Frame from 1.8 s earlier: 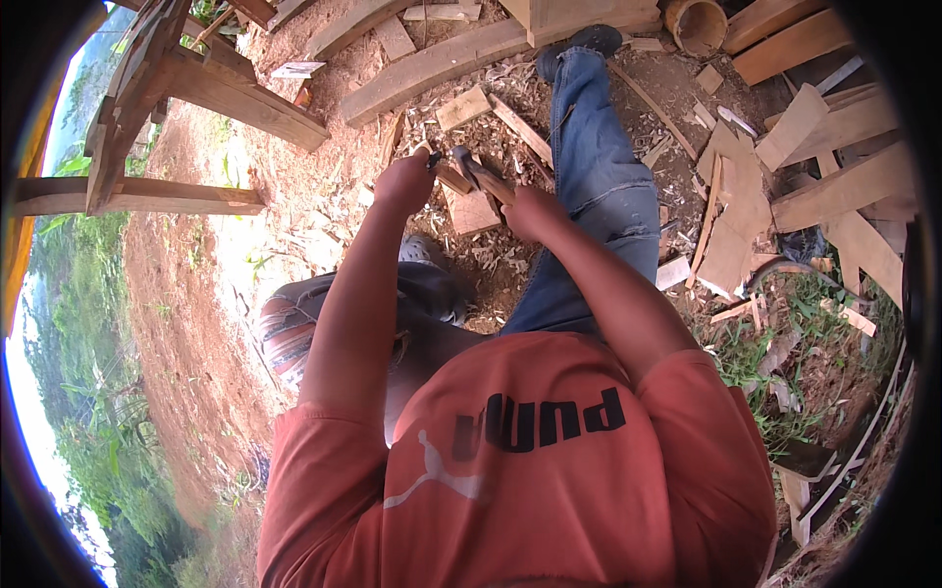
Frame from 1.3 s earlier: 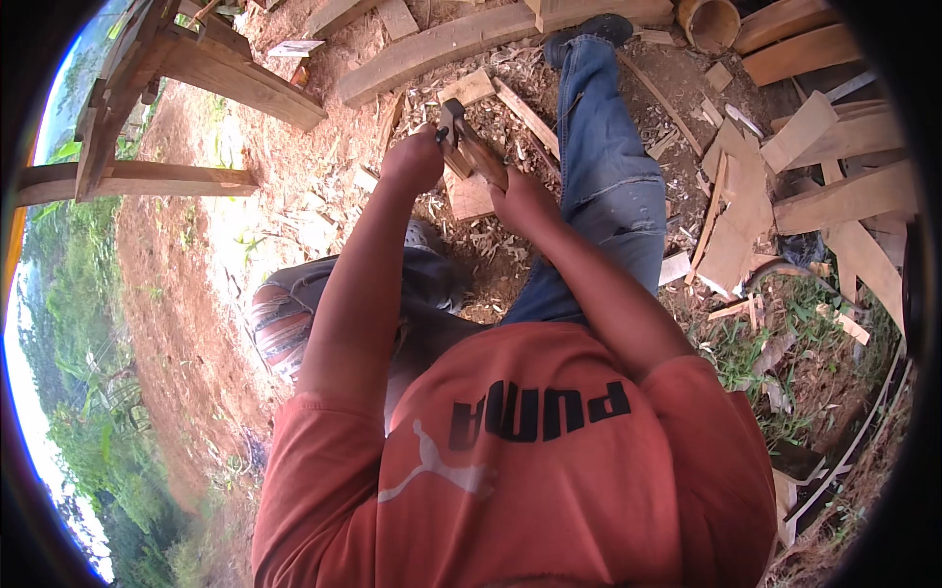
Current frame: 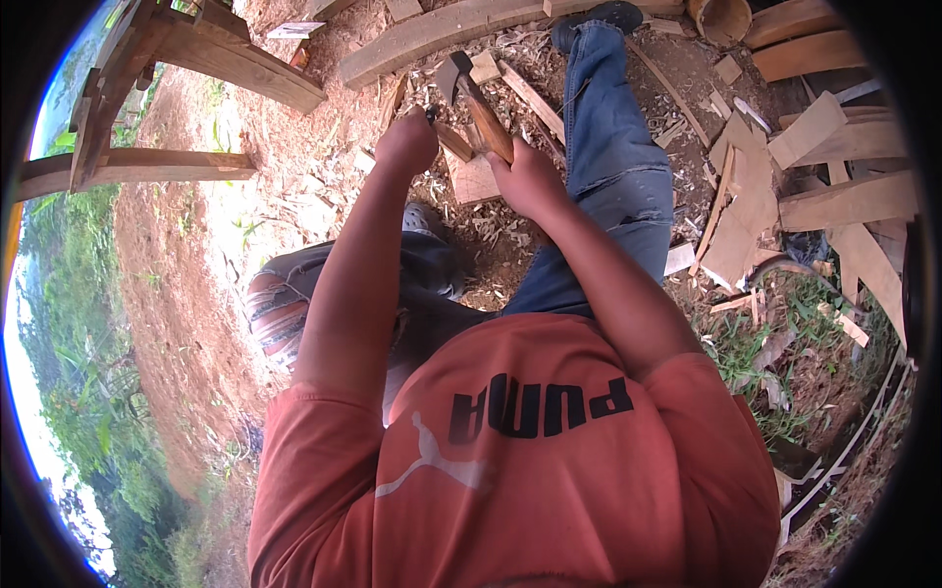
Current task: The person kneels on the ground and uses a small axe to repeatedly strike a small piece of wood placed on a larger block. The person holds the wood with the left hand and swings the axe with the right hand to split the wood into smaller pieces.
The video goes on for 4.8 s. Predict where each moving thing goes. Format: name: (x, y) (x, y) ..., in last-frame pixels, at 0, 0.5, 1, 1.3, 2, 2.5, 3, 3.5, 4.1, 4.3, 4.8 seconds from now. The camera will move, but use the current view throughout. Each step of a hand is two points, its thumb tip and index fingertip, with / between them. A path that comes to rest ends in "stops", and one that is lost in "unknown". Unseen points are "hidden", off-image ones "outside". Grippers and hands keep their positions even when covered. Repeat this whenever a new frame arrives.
small axe with wooden handle: (483, 115) (467, 115) (488, 144) (480, 114) (498, 120) (472, 109) (478, 100) (467, 141) (475, 132) (480, 108) (471, 133)

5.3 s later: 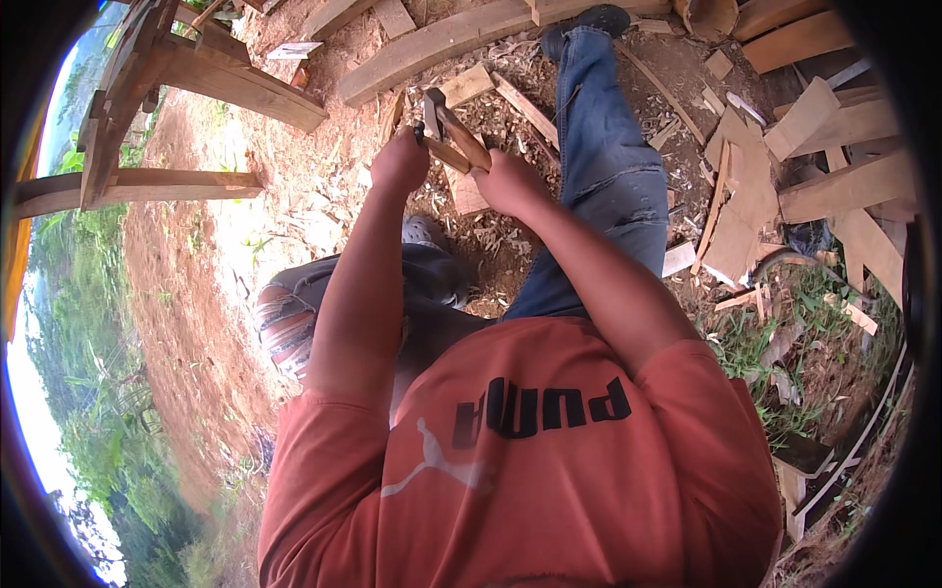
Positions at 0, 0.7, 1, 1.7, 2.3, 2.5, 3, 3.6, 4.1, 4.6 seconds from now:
small axe with wooden handle: (461, 137) (453, 138) (456, 135) (460, 134) (481, 164) (485, 130) (467, 136) (482, 148) (460, 132) (476, 133)
right hand: (476, 173)/(492, 167) (476, 174)/(490, 169) (476, 174)/(491, 168) (480, 172)/(492, 165) (498, 189)/(509, 179) (493, 171)/(506, 168) (483, 178)/(497, 170) (497, 182)/(511, 175) (483, 166)/(500, 159) (500, 174)/(513, 169)

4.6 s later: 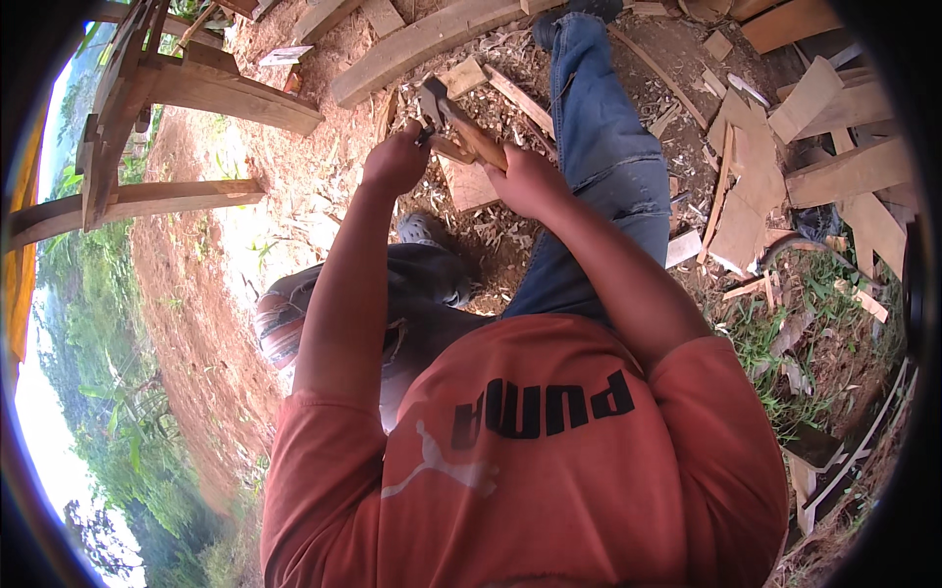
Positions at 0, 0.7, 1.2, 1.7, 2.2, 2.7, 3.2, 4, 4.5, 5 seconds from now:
small axe with wooden handle: (467, 129) (465, 135) (493, 120) (471, 129) (480, 118) (477, 139) (466, 139) (470, 136) (460, 136) (466, 143)

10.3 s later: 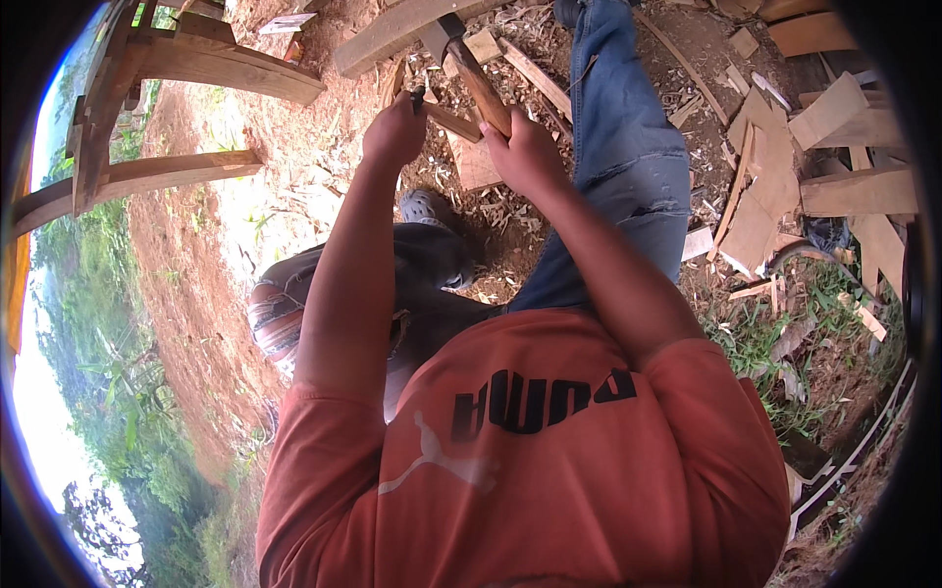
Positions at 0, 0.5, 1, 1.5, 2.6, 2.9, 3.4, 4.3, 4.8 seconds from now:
small axe with wooden handle: (478, 88) (491, 82) (491, 85) (495, 103) (474, 104) (469, 116) (472, 105) (469, 106) (483, 107)
right hand: (487, 135)/(504, 130) (492, 131)/(507, 129) (488, 130)/(504, 125) (498, 149)/(515, 146) (490, 146)/(506, 144) (487, 153)/(503, 150) (486, 147)/(504, 137) (482, 152)/(499, 147) (487, 150)/(502, 145)

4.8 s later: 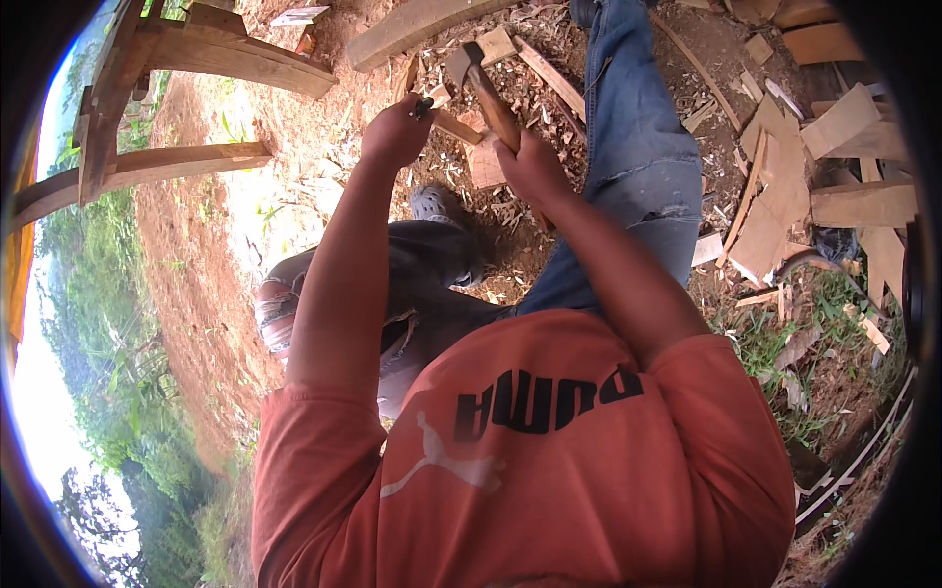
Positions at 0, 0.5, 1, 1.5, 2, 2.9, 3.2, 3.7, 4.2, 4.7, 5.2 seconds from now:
small axe with wooden handle: (493, 107) (485, 137) (493, 139) (496, 143) (496, 141) (493, 157) (492, 106) (499, 104) (504, 116) (521, 107) (508, 124)
small stick of wood: (455, 126) (450, 127) (448, 129) (446, 131) (447, 132) (446, 135) (443, 137) (443, 137) (445, 143) (458, 128) (455, 128)
left hand: (431, 112)/(419, 111) (431, 114)/(417, 113) (429, 115)/(414, 116) (426, 115)/(409, 115) (425, 115)/(407, 114) (426, 116)/(408, 119) (425, 120)/(406, 123) (427, 128)/(409, 128) (432, 127)/(419, 122) (444, 116)/(432, 107) (437, 119)/(425, 110)
right hand: (497, 151)/(512, 145) (499, 166)/(515, 161) (497, 167)/(513, 164) (508, 173)/(523, 173) (503, 172)/(516, 170) (509, 184)/(519, 179) (486, 146)/(493, 151) (491, 145)/(493, 154) (504, 150)/(512, 163) (516, 135)/(525, 151) (504, 158)/(509, 170)

